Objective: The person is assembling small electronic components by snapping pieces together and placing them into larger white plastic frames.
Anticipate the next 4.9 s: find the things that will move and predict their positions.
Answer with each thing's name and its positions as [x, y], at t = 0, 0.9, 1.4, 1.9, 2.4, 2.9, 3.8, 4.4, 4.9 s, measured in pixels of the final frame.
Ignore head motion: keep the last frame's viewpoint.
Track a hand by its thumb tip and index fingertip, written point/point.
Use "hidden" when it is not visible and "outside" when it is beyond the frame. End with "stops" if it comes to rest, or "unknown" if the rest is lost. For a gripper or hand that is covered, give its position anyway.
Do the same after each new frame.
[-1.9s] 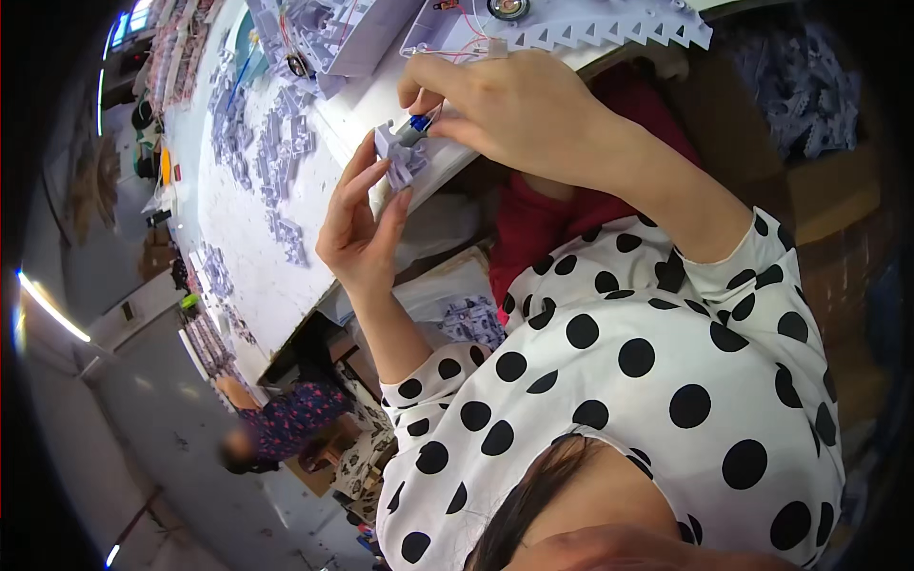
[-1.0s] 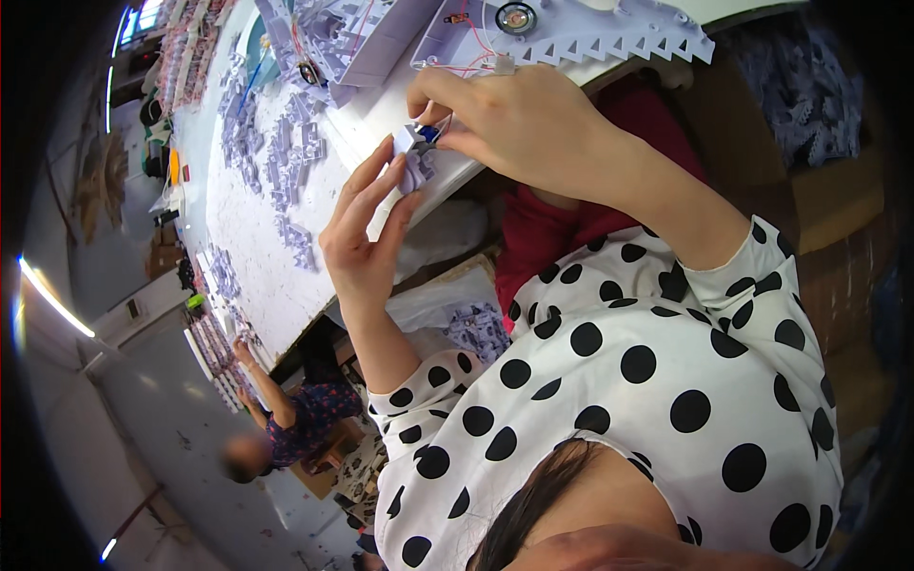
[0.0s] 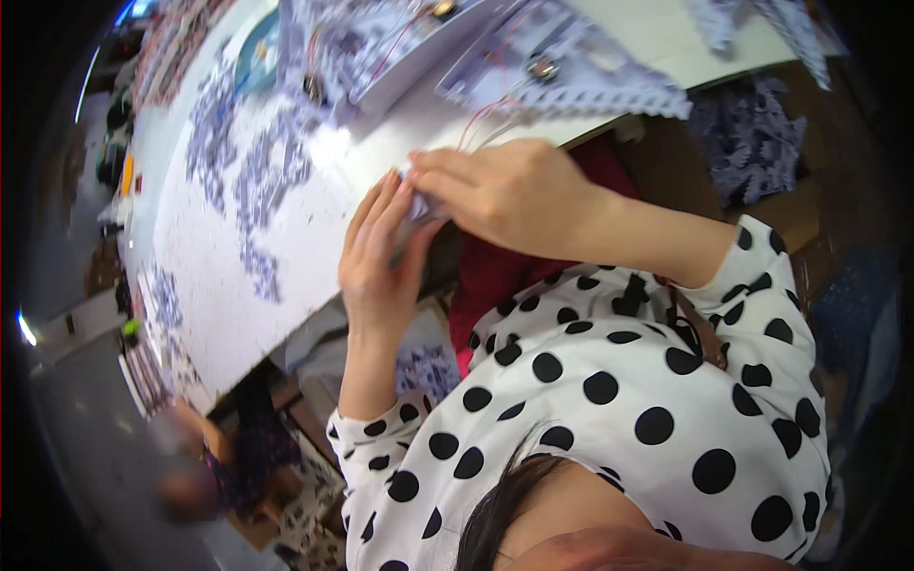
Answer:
small white plastic gearbox housing: [417, 194] [441, 57] [470, 50] [478, 45] [570, 52] hidden hidden hidden hidden
white serrated plastic frame with wiring: [557, 69] [557, 69] [555, 55] [542, 56] [616, 76] [798, 30] outside outside [698, 32]
white serrated plastic frame with wiring: [717, 17] [717, 17] [717, 17] [717, 17] [717, 17] [717, 17] [717, 17] outside [756, 75]
left hand: [423, 222]/[406, 180] [434, 81]/[404, 49] [467, 66]/[447, 39] [474, 97]/[444, 51] [433, 104]/[411, 69] [433, 108]/[419, 74] [621, 20]/outside outside outside
right hand: [455, 195]/[437, 175] [600, 132]/[628, 92] [634, 99]/[655, 58] [620, 107]/[639, 66] [716, 121]/[689, 88] [861, 149]/[846, 109] [728, 12]/[717, 3] outside [753, 52]/[723, 48]

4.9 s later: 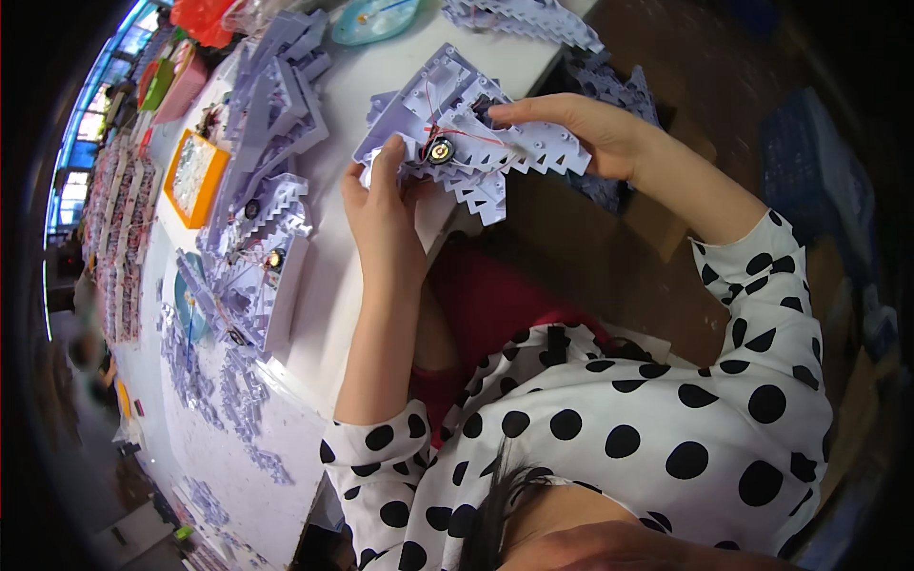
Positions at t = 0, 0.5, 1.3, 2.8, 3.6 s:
white serrated plastic frame with wiring: [457, 126] [582, 221] [630, 171] hidden hidden
white serrated plastic frame with wiring: [464, 180] [598, 176] hidden hidden hidden
left hand: [392, 140]/[386, 143] [550, 226]/[499, 200] [514, 243]/[487, 228] [506, 262]/[488, 236] [509, 265]/[495, 237]
right hand: [497, 111]/[482, 124] [610, 244]/[586, 198] [645, 184]/[635, 180] [612, 203]/[622, 185] [621, 195]/[633, 177]

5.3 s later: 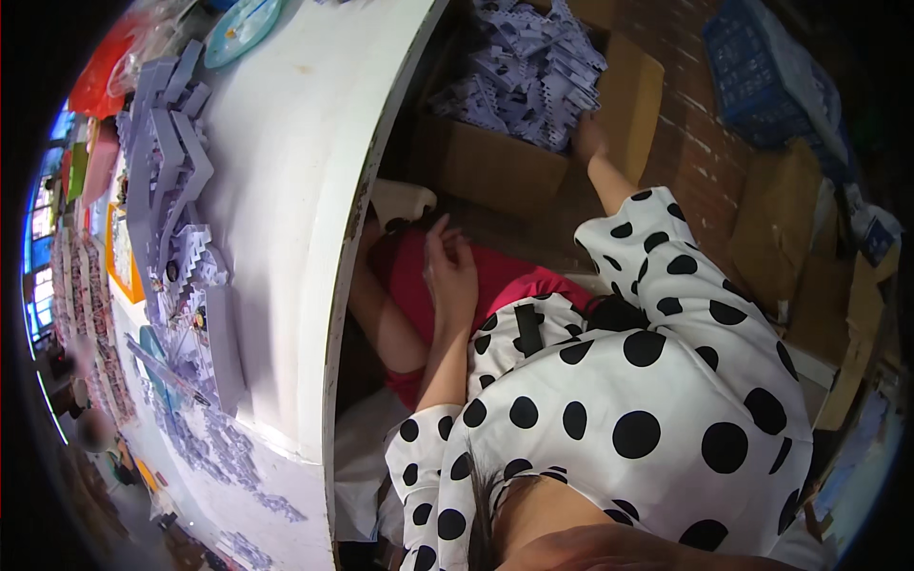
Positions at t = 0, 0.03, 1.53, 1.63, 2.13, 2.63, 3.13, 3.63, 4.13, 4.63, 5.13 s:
white serrated plastic frame with wiring: hidden hidden outside outside [481, 88] hidden hidden hidden hidden hidden hidden
left hand: [456, 240]/[444, 218] [454, 240]/[443, 218] [448, 238]/[435, 218] [450, 236]/[438, 216] [448, 240]/[439, 222] [448, 250]/[441, 231] [458, 242]/[451, 224] [453, 241]/[447, 223] [452, 240]/[441, 220] [449, 307]/[426, 288] [302, 458]/[267, 456]
right hand: [568, 129]/[580, 112] [568, 128]/[580, 111] [625, 9]/[604, 6] [632, 31]/[620, 30] [480, 88]/[480, 91] [415, 111]/[421, 110] [432, 99]/[441, 100] [463, 77]/[439, 78] [462, 163]/[444, 175] [350, 336]/[319, 326] [212, 314]/[193, 263]

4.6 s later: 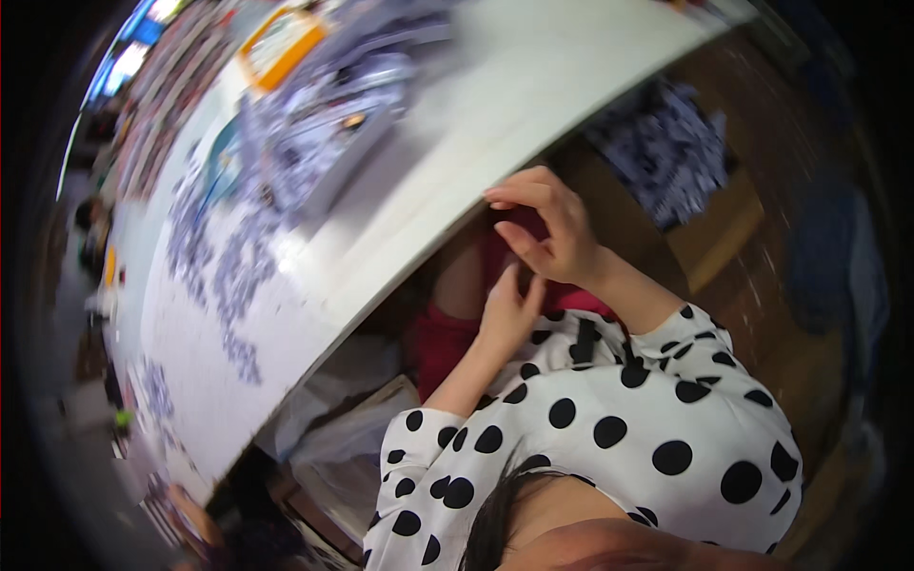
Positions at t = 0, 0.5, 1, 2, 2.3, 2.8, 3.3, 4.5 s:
white serrated plastic frame with wiring: [257, 164] [257, 164] [269, 161] [250, 153] [227, 170] [250, 185] [270, 239] [332, 275]
small round black speaker: hidden [259, 207] [269, 197] hidden hidden [263, 207] [292, 246] [348, 301]
left hand: [542, 274]/[533, 248] [336, 303]/[299, 279] [260, 216]/[232, 200] [237, 158]/[237, 146] [217, 170]/[214, 161] [210, 188]/[205, 184] [226, 277]/[220, 269] [297, 280]/[298, 262]
right hand: [498, 219]/[495, 188] [383, 118]/[396, 75] [399, 125]/[405, 75] [375, 147]/[391, 92] [358, 154]/[373, 97] [387, 141]/[393, 91] [330, 265]/[302, 235] [389, 289]/[369, 283]

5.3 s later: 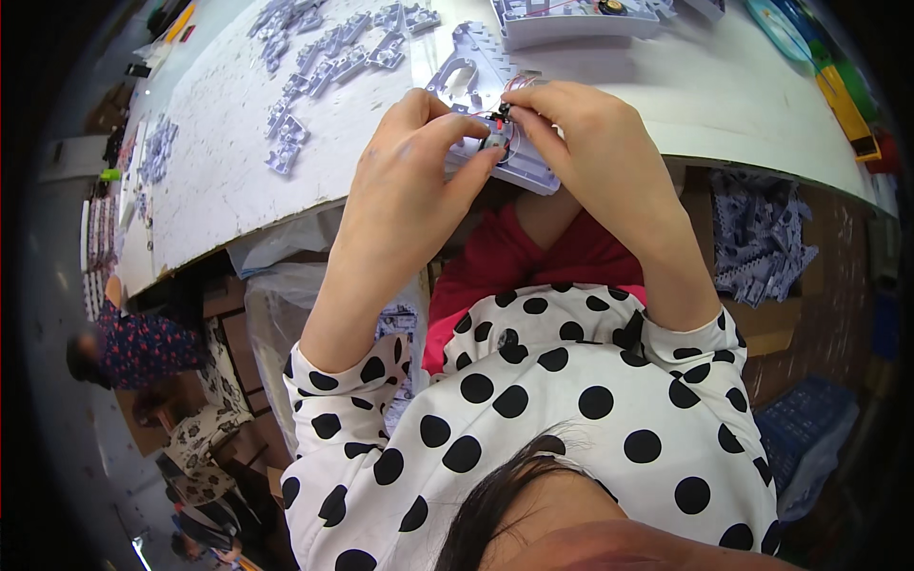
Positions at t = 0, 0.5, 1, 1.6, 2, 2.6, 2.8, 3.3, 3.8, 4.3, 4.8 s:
small round black speaker: [504, 110] [520, 84] [484, 51] hidden hidden hidden hidden [510, 80] stops
small grey motor with blue cap: [494, 141] [477, 136] [451, 119] [390, 126] [364, 117] [350, 128] [357, 142] [344, 148] [353, 129] [367, 115] [378, 100]
small white plastic gearbox base: [281, 161] [281, 161] [281, 161] [281, 161] [281, 161] [281, 161] [281, 161] [283, 157] [331, 146] [349, 115] [354, 120]
left hand: [485, 154]/[479, 128] [503, 138]/[489, 116] [441, 65]/[448, 75] [409, 69]/[414, 62] [354, 124]/[357, 99] [350, 146]/[340, 120] [354, 158]/[349, 130] [303, 158]/[268, 140] [329, 165]/[306, 134] [347, 140]/[334, 107] [353, 125]/[368, 95]
right hand: [518, 118]/[519, 107] [534, 94]/[533, 77] [505, 59]/[501, 40] [415, 126]/[394, 110] [384, 128]/[368, 106] [377, 140]/[358, 106] [385, 146]/[362, 117] [381, 148]/[362, 138] [390, 135]/[371, 121] [403, 123]/[384, 107] [414, 111]/[393, 91]

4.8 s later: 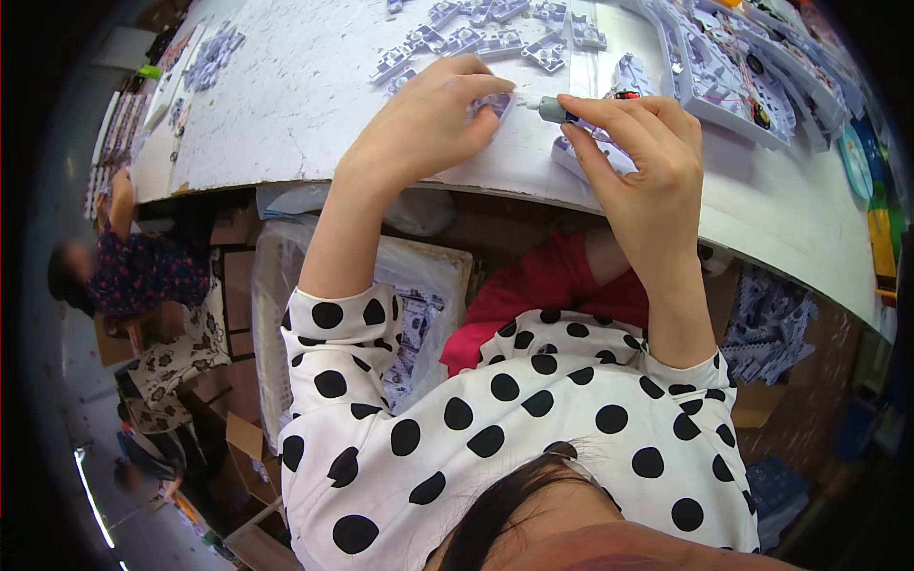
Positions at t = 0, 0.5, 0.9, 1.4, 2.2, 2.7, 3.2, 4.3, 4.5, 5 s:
small grey motor with blue cap: [554, 108] [526, 108] [523, 102] [530, 109] [530, 109] [552, 106] hidden hidden hidden hidden
small white plastic gearbox base: [493, 106] [497, 127] [508, 124] [514, 121] [527, 121] [527, 121] [527, 121] [498, 116] [500, 115] [511, 118]
small white plastic gearbox cover: hidden hidden hidden hidden outside [446, 18] [486, 84] [514, 94] [512, 92] [536, 99]
left hand: [485, 109]/[507, 86] [476, 140]/[499, 95] [513, 150]/[503, 81] [518, 147]/[512, 88] outside [442, 37]/[448, 10] [489, 106]/[473, 69] [475, 135]/[481, 103] [476, 136]/[482, 103] [488, 137]/[499, 108]
right hand: [575, 132]/[568, 106] [549, 124]/[545, 105] [547, 109]/[541, 96] [552, 112]/[549, 99] [552, 119]/[550, 107] [514, 89]/[522, 48] [526, 107]/[525, 72] [529, 111]/[531, 108] [528, 111]/[529, 107] [559, 129]/[557, 123]

